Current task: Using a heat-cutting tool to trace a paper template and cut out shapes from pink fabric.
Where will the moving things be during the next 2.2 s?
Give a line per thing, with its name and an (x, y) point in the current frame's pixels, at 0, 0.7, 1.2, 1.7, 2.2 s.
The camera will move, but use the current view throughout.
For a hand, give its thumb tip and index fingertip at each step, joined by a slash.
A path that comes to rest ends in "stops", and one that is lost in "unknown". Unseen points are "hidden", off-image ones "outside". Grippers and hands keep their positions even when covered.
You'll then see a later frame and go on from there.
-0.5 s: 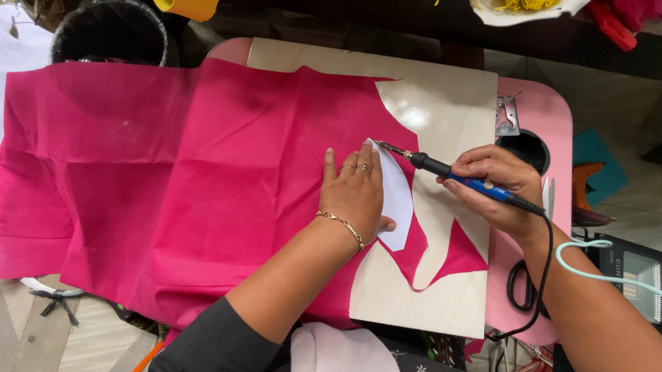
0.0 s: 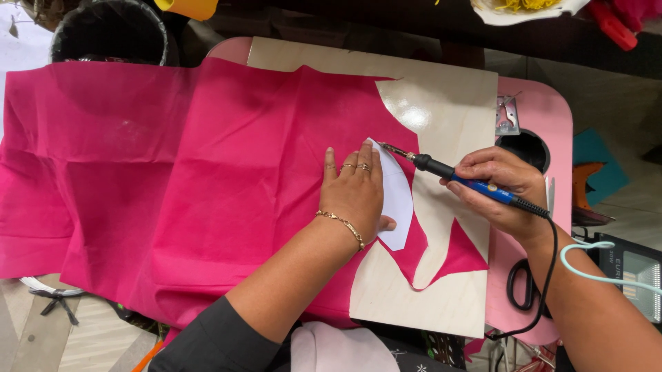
blue and black heat-cutting tool: (464, 180) (467, 183) (471, 189) (471, 192) (473, 196)
right hand: (449, 189)/(454, 176) (453, 193)/(459, 180) (458, 198)/(464, 185) (458, 199)/(465, 187) (461, 205)/(467, 192)

